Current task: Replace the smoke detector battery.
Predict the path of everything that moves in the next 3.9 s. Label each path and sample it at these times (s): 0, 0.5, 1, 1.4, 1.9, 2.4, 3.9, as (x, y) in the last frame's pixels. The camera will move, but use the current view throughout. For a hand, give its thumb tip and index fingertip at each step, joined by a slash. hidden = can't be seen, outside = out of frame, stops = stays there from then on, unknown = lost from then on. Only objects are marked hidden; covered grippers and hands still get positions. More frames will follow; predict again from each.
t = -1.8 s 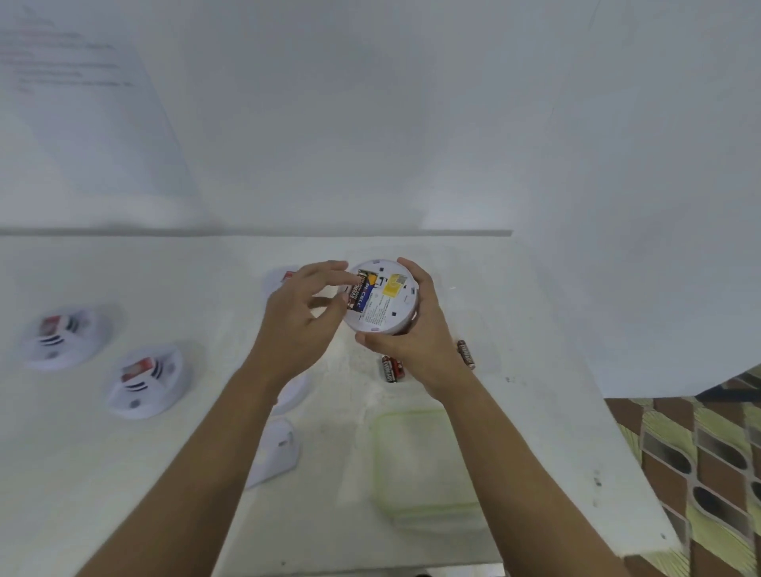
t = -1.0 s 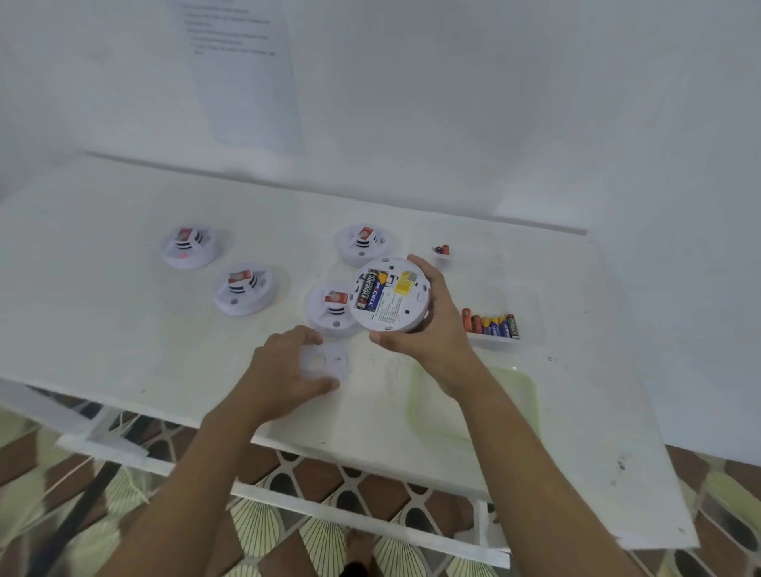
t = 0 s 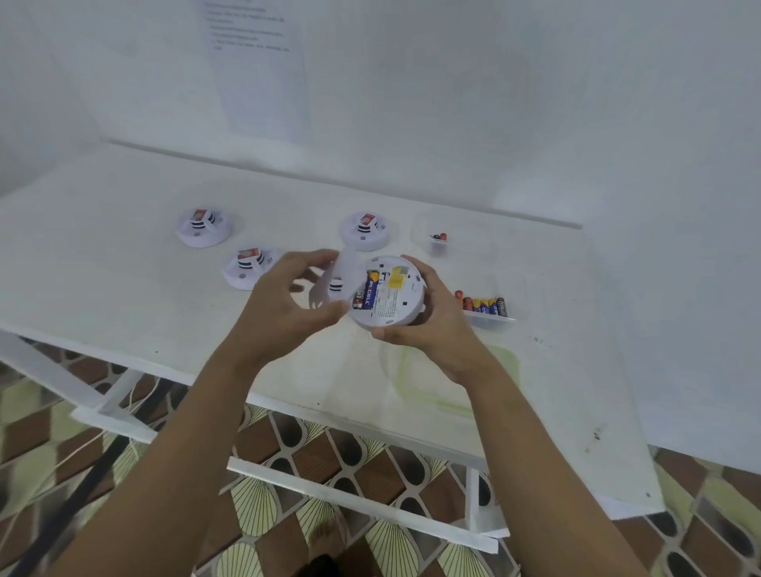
white round smoke detector: (386, 292) (345, 291) (293, 265) (270, 252) (234, 224) (237, 217) (171, 226)
white mounting plate: (337, 283) (334, 284) (273, 256) (238, 242) hidden hidden hidden
left hand: (350, 304)/(339, 255) (343, 305)/(347, 254) (289, 280)/(303, 236) (255, 284)/(261, 234) (220, 218)/(214, 192) (246, 237)/(225, 188) (172, 240)/(163, 195)
right hand: (373, 339)/(393, 267) (343, 335)/(346, 260) (294, 306)/(290, 233) (275, 254)/(275, 245) (262, 220)/(265, 196) (264, 213)/(267, 192) (188, 236)/(201, 203)

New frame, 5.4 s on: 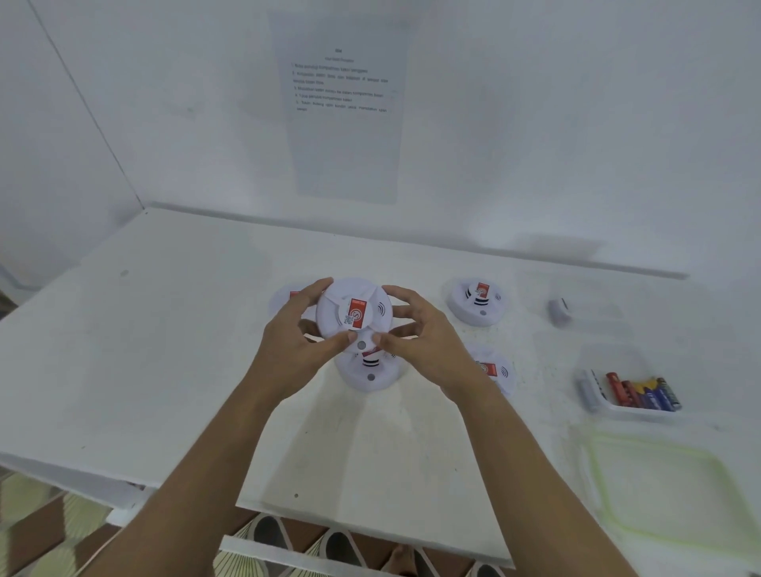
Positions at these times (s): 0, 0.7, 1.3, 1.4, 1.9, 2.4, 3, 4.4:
white round smoke detector: (354, 314) (376, 293) (382, 284) (383, 283) (387, 294) stops
white round smoke detector: (285, 302) (285, 302) (285, 302) (285, 302) (285, 302) (285, 302) (295, 306) (469, 369)
left hand: (355, 331)/(330, 281) (380, 303)/(355, 267) (386, 293)/(367, 257) (387, 291)/(368, 257) (387, 295)/(373, 297) (348, 288)/(344, 270) (253, 366)/(235, 357) (438, 367)/(444, 350)
right hand: (372, 334)/(381, 286) (394, 305)/(403, 265) (400, 295)/(408, 260) (400, 294)/(408, 260) (402, 300)/(406, 290) (369, 291)/(369, 269) (287, 339)/(310, 282) (469, 419)/(471, 337)

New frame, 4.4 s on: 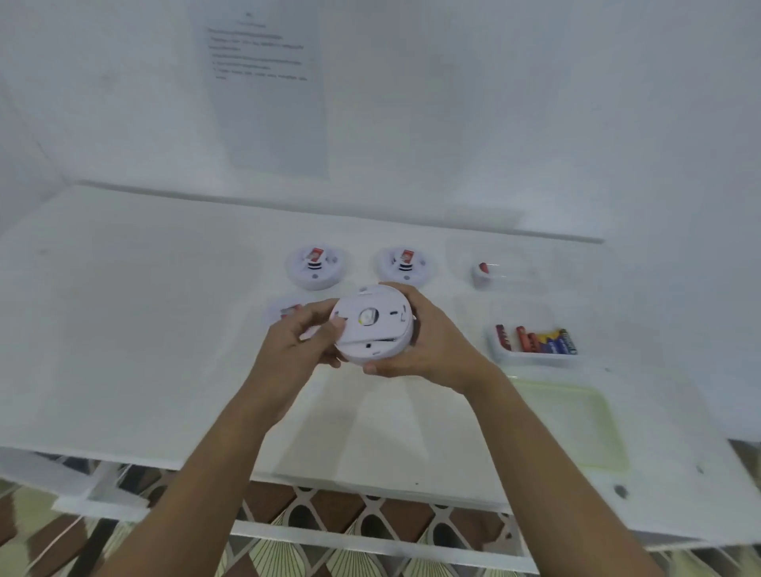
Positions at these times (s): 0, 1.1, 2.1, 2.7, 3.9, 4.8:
white round smoke detector: (373, 322) (490, 376) (460, 365) (466, 345) (501, 335) (623, 381)
white mounting plate: (370, 316) (481, 367) (428, 363) (387, 399) hidden (391, 402)
blue and red AA battery: hidden hidden (450, 360) (471, 344) (488, 341) (588, 374)
black AA battery: hidden hidden (462, 361) (483, 348) (483, 352) (581, 378)
left hand: (340, 320)/(348, 305) (480, 398)/(460, 348) (431, 390)/(412, 344) (390, 420)/(376, 374) (470, 342)/(473, 320) (565, 344)/(588, 349)
right hand: (368, 366)/(375, 293) (481, 423)/(480, 333) (449, 410)/(447, 328) (451, 387)/(473, 313) (512, 346)/(526, 301) (608, 427)/(605, 335)

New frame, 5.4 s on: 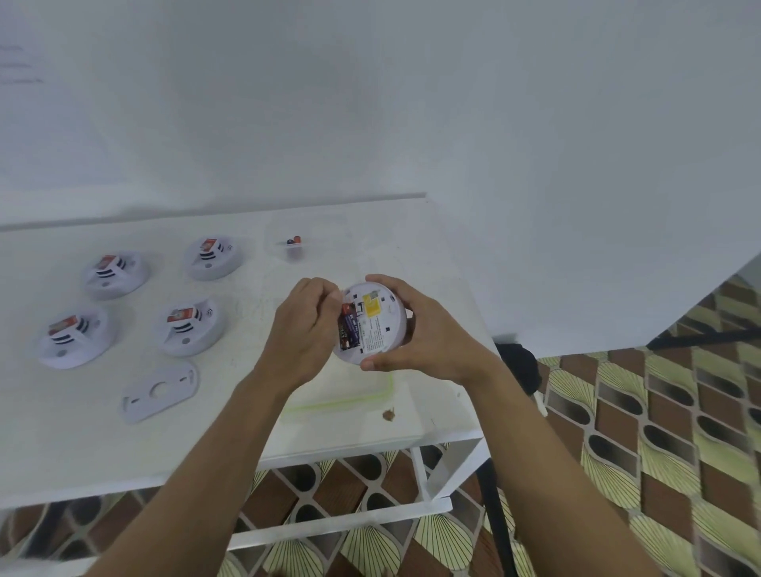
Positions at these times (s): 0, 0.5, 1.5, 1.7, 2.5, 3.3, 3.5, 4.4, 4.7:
white round smoke detector: (370, 322) (381, 293) (375, 237) (367, 236) (351, 236) (362, 226) (363, 224) (365, 215) (366, 214)
blue and red AA battery: (353, 324) (340, 276) (334, 288) stops
black AA battery: (345, 330) (358, 292) (356, 237) (346, 237) (328, 234) (308, 254) (309, 299) stops
left hand: (333, 289)/(339, 307) (325, 258)/(321, 250) (329, 234)/(337, 229) (339, 232)/(350, 213) (326, 240)/(335, 238) (308, 226)/(310, 240) (324, 268)/(304, 284) (298, 228)/(295, 232) (305, 244)/(301, 232)
right hand: (366, 367)/(366, 283) (369, 333)/(389, 258) (364, 265)/(385, 209) (358, 266)/(374, 210) (346, 264)/(351, 211) (348, 249)/(374, 203) (348, 247)/(376, 202) (351, 238)/(377, 196) (353, 237)/(378, 196)

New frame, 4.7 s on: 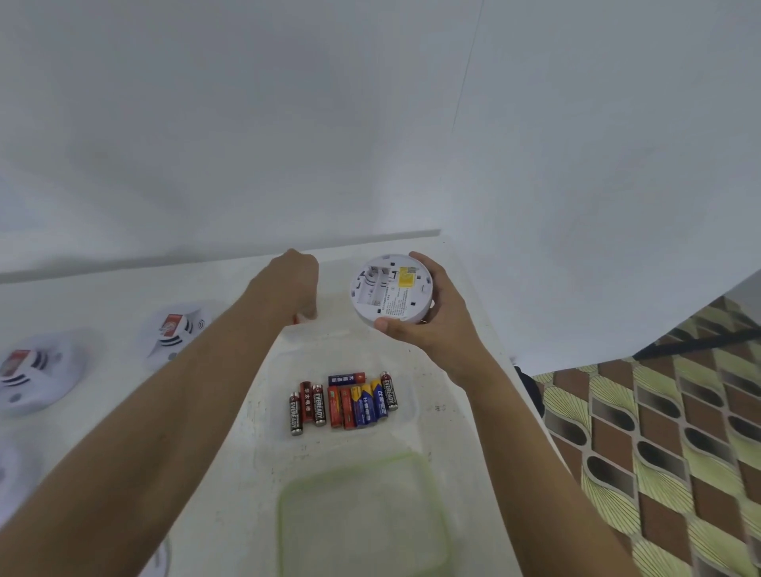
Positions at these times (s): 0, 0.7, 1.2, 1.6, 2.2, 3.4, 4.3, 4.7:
white round smoke detector: (392, 290) (392, 298) (382, 301) (379, 302) (377, 302) (381, 303) (401, 316) (422, 359)
red AA battery: (296, 318) (353, 260) (358, 284) (360, 306) (363, 300) (366, 301) (384, 313) (404, 360)
dark blue AA battery: (283, 321) (283, 321) hidden hidden hidden (316, 266) (368, 323) (398, 378)
left hand: (303, 315)/(299, 303) (355, 265)/(351, 255) (361, 281)/(350, 268) (355, 293)/(365, 277) (315, 269)/(326, 261) (320, 270)/(333, 259) (378, 334)/(385, 306) (391, 375)/(402, 342)
right hand: (379, 325)/(406, 262) (377, 332)/(403, 269) (373, 345)/(391, 269) (366, 346)/(385, 271) (365, 343)/(385, 271) (366, 340)/(390, 272) (382, 357)/(408, 281) (409, 410)/(426, 317)

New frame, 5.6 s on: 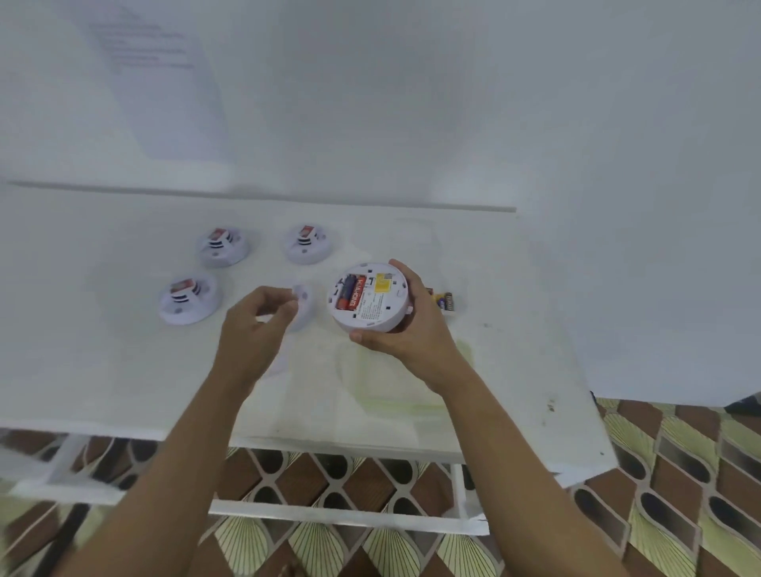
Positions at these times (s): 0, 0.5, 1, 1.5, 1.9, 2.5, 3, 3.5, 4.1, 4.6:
white round smoke detector: (370, 297) (285, 305) (232, 303) (221, 299) (209, 303) (209, 308) (215, 304) (203, 300) (214, 301) (224, 302)
white mounting plate: (276, 362) (245, 363) (138, 308) (119, 282) (157, 295) (154, 298) (153, 293) (155, 291) (179, 293) (189, 296)
red AA battery: (357, 293) (275, 300) (220, 301) (210, 298) hidden hidden hidden hidden hidden hidden
dark blue AA battery: (346, 292) (264, 299) (209, 300) (199, 297) hidden hidden hidden hidden hidden hidden
left hand: (293, 304)/(297, 301) (255, 380)/(249, 337) (167, 309)/(167, 290) (143, 285)/(138, 262) (170, 287)/(181, 265) (183, 315)/(199, 271) (188, 317)/(195, 279) (187, 315)/(201, 269) (201, 313)/(220, 269) (213, 314)/(229, 266)
right hand: (353, 340)/(385, 269) (271, 347)/(303, 283) (219, 346)/(247, 282) (204, 340)/(237, 278) (196, 346)/(219, 278) (200, 350)/(214, 279) (207, 346)/(218, 276) (206, 343)/(213, 269) (213, 341)/(215, 271) (221, 344)/(224, 272)

